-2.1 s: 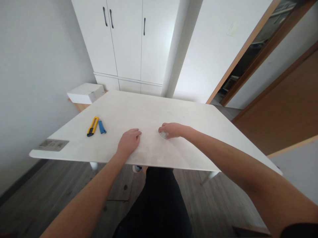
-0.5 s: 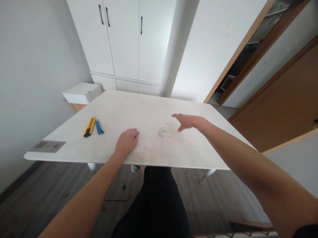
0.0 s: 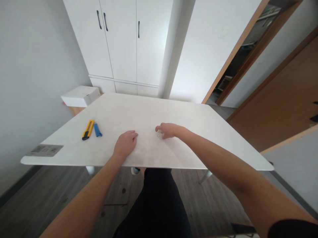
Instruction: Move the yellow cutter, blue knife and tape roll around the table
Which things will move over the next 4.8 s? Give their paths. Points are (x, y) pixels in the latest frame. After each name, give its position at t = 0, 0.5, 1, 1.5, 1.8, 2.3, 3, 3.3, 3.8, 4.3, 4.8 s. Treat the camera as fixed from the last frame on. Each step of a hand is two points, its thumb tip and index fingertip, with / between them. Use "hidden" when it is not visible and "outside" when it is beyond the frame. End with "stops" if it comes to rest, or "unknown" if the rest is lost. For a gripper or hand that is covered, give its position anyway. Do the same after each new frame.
yellow box cutter: (88, 130) (88, 130) (88, 130) (88, 130) (88, 130) (79, 128) (196, 133) (196, 133) stops
blue utility knife: (97, 130) (97, 130) (97, 130) (97, 130) (97, 130) (97, 130) (97, 130) (97, 130) (97, 130) (95, 127) (158, 124)
stack of clear tape rolls: (160, 134) (188, 123) (194, 124) stops
right hand: (163, 139)/(156, 131) (189, 127)/(185, 122) (194, 130)/(191, 125) (167, 123)/(167, 122) (104, 129)/(106, 132) (77, 139)/(80, 137) (203, 135)/(200, 133) (202, 136)/(200, 133) (149, 128)/(148, 129) (99, 129)/(100, 127) (159, 130)/(160, 127)

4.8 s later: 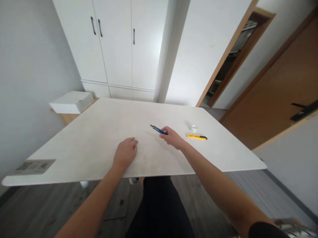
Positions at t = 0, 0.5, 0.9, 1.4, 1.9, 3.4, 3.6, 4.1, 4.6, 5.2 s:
blue utility knife: (160, 130) (202, 144) stops
left hand: (135, 144)/(138, 142) (136, 145)/(137, 142) (136, 144)/(137, 142) (137, 144)/(136, 143) (136, 144)/(136, 142) (137, 145)/(137, 142) (138, 145)/(137, 142) (137, 151)/(136, 141) stops
right hand: (160, 136)/(161, 133) (205, 146)/(202, 143) (184, 143)/(181, 140) (157, 151)/(157, 141) (157, 151)/(157, 141) (157, 151)/(157, 141) (157, 151)/(157, 140) (157, 151)/(158, 141) (159, 149)/(159, 141) (187, 149)/(182, 147)

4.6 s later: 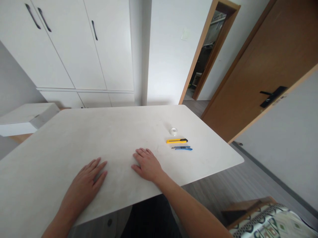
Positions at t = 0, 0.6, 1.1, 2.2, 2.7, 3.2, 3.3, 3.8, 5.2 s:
yellow box cutter: (177, 141) (177, 141) (175, 141) (171, 127) (71, 151) (76, 141) (66, 142) (30, 177) (30, 177)
blue utility knife: (182, 148) (182, 148) (179, 142) (172, 130) (71, 155) (79, 145) (69, 148) (44, 177) (48, 172)
stack of clear tape rolls: (173, 132) (173, 132) (173, 132) hidden hidden (73, 163) stops
right hand: (132, 167)/(132, 156) (164, 159)/(160, 157) (181, 145)/(177, 143) (172, 134)/(171, 128) (68, 169)/(74, 154) (65, 154)/(76, 148) (56, 157)/(64, 150) (21, 169)/(40, 155) (157, 156)/(157, 146)

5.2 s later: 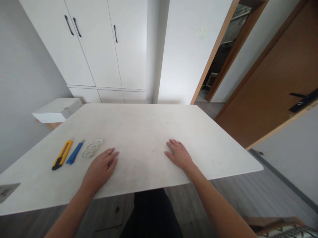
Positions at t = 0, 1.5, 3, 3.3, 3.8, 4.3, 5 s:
stack of clear tape rolls: (93, 148) (94, 146) (86, 156) (86, 156) (112, 140) (146, 147) (147, 147)
right hand: (166, 152)/(167, 143) (99, 145)/(93, 139) (86, 155)/(80, 156) (89, 161)/(81, 156) (114, 145)/(109, 140) (149, 153)/(143, 144) (152, 152)/(142, 142)

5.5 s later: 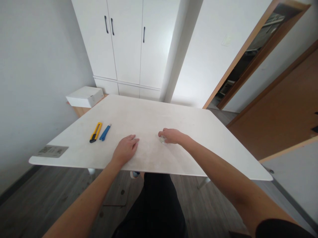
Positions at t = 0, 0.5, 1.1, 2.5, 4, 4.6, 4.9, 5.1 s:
stack of clear tape rolls: (162, 139) (162, 139) (162, 138) (164, 138) (202, 132) stops
right hand: (165, 142)/(160, 137) (166, 143)/(159, 137) (165, 144)/(158, 134) (172, 136)/(168, 122) (203, 136)/(199, 131) (192, 132)/(192, 127) (133, 131)/(134, 132) (99, 131)/(101, 133)

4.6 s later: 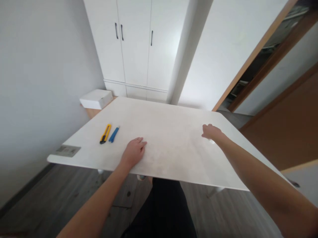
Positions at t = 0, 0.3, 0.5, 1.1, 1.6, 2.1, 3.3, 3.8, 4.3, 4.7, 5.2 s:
yellow box cutter: (106, 134) (106, 134) (106, 134) (94, 134) (206, 146) (213, 148) (217, 150) stops
blue utility knife: (114, 134) (114, 134) (114, 134) (114, 134) (114, 134) (114, 134) (139, 130) (224, 157) (222, 158) (236, 161) (236, 161)
right hand: (201, 136)/(201, 130) (140, 133)/(141, 135) (108, 133)/(110, 135) (101, 140)/(102, 138) (214, 149)/(208, 146) (221, 152)/(216, 146) (140, 129)/(136, 131) (223, 159)/(222, 159) (222, 159)/(216, 155) (207, 152)/(202, 147) (168, 151)/(170, 141)

